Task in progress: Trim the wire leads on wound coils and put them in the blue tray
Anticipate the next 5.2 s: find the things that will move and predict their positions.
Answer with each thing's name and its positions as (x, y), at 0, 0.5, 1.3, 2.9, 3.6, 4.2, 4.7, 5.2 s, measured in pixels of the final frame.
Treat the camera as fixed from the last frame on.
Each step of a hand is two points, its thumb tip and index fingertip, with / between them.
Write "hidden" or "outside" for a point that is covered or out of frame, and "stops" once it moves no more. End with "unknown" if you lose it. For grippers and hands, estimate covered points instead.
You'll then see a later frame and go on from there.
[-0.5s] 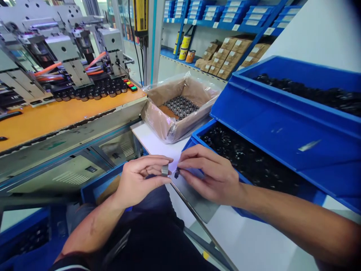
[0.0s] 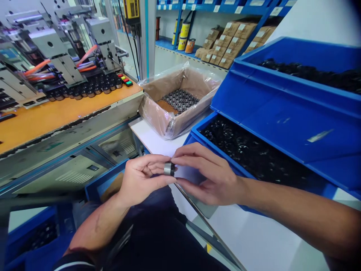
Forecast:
silver metal stator core: (168, 169) (168, 171) (173, 172) (152, 165) (171, 168) (172, 174) (178, 182) (180, 171)
black plastic end cap: (173, 169) (174, 172) (178, 172) (148, 165) hidden hidden hidden hidden
black plastic end cap: hidden hidden hidden hidden (178, 169) (177, 176) (179, 178) (180, 166)
left hand: (177, 183)/(173, 159) (178, 185)/(173, 160) (184, 185)/(174, 163) (160, 177)/(158, 158) (181, 182)/(175, 160) (181, 190)/(176, 165) (186, 190)/(187, 172) (181, 179)/(180, 158)
right hand: (180, 175)/(172, 165) (177, 175)/(173, 167) (180, 178)/(175, 173) unknown

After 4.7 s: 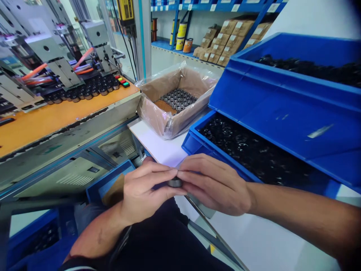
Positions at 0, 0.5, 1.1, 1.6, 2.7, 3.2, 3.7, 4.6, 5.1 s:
silver metal stator core: (175, 183) (176, 171) (174, 171) (57, 104) hidden hidden hidden hidden hidden
black plastic end cap: (175, 178) (177, 167) (174, 167) hidden hidden hidden hidden hidden hidden
silver metal stator core: hidden hidden hidden hidden hidden hidden hidden (151, 167) (163, 168)
left hand: (183, 191)/(183, 172) (178, 180)/(177, 159) (171, 173)/(174, 162) (64, 106)/(60, 106) unknown
right hand: (185, 184)/(178, 181) (182, 175)/(179, 169) (178, 176)/(175, 165) (177, 169)/(166, 162) (221, 140)/(209, 147) (227, 141)/(209, 147) (217, 136)/(211, 145) (173, 165)/(165, 165) (176, 174)/(167, 165)

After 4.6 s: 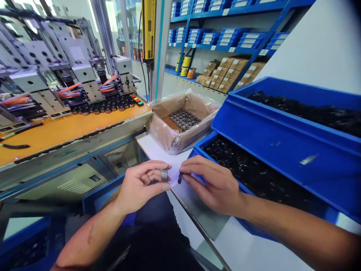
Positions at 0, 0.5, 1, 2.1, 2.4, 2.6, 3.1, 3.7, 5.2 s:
silver metal stator core: (164, 175) (174, 178) (172, 182) (172, 183) (171, 184) (171, 184) (176, 179) (177, 185) (163, 175)
black plastic end cap: (180, 178) (180, 178) (177, 182) (176, 184) (176, 186) (175, 187) (181, 179) (178, 180) hidden
left hand: (172, 188)/(169, 168) (183, 194)/(178, 171) (183, 197)/(177, 174) (181, 197)/(175, 174) (180, 200)/(176, 176) (180, 201)/(176, 176) (187, 190)/(175, 172) (179, 190)/(180, 176) (166, 185)/(163, 174)
right hand: (184, 175)/(178, 174) (187, 184)/(179, 174) (182, 186)/(177, 178) (180, 186)/(176, 181) (180, 187)/(177, 183) (185, 189)/(177, 185) (183, 186)/(178, 175) (185, 183)/(179, 178) (172, 179)/(168, 172)

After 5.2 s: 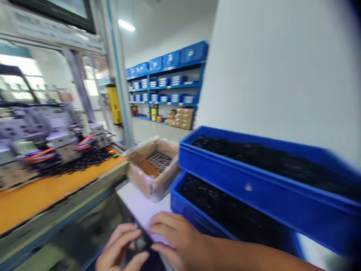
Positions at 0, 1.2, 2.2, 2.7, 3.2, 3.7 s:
silver metal stator core: (140, 243) (127, 238) (150, 249) (154, 248) (156, 250) (156, 243)
black plastic end cap: hidden (172, 181) (155, 247) (159, 246) (156, 242) (154, 235)
left hand: (145, 258)/(140, 241) (135, 249)/(132, 227) (162, 265)/(153, 235) (167, 263)/(153, 238) (159, 259)/(155, 234) (156, 254)/(154, 227)
right hand: (149, 246)/(145, 237) (168, 196)/(163, 194) (160, 248)/(155, 245) (160, 258)/(158, 250) (162, 251)/(157, 245) (161, 246)/(157, 237)

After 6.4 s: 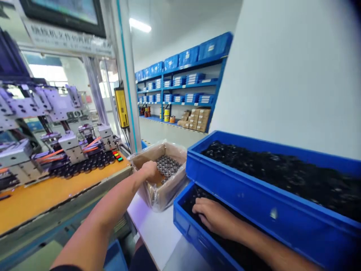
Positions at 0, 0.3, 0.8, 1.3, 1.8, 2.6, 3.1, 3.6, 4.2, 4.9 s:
silver metal stator core: hidden (158, 172) (126, 262) outside outside outside outside outside outside outside
black plastic end cap: hidden hidden outside outside outside (113, 270) outside outside hidden hidden
black plastic end cap: hidden hidden hidden hidden hidden hidden hidden (160, 245) outside outside
left hand: (165, 169)/(164, 164) (157, 176)/(161, 166) outside/(133, 246) outside/(147, 263) outside/(146, 263) outside outside/(123, 268) outside/(124, 257) outside/(141, 265) outside/(141, 264)
right hand: (202, 213)/(194, 216) (196, 204)/(192, 205) (151, 264)/(144, 265) outside outside unknown

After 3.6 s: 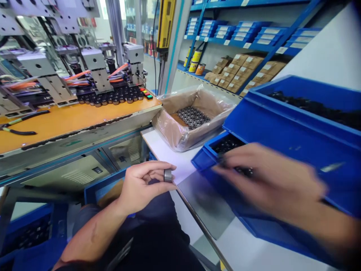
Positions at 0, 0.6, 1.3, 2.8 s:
silver metal stator core: (168, 176) (188, 182) (185, 180) (192, 177)
black plastic end cap: (222, 161) (196, 183) (191, 183) (195, 174)
left hand: (178, 191)/(173, 166) (195, 198)/(194, 173) (192, 195)/(192, 173) (180, 177)/(192, 173)
right hand: (221, 167)/(224, 167) (200, 190)/(199, 180) (199, 187)/(197, 179) (205, 182)/(200, 174)

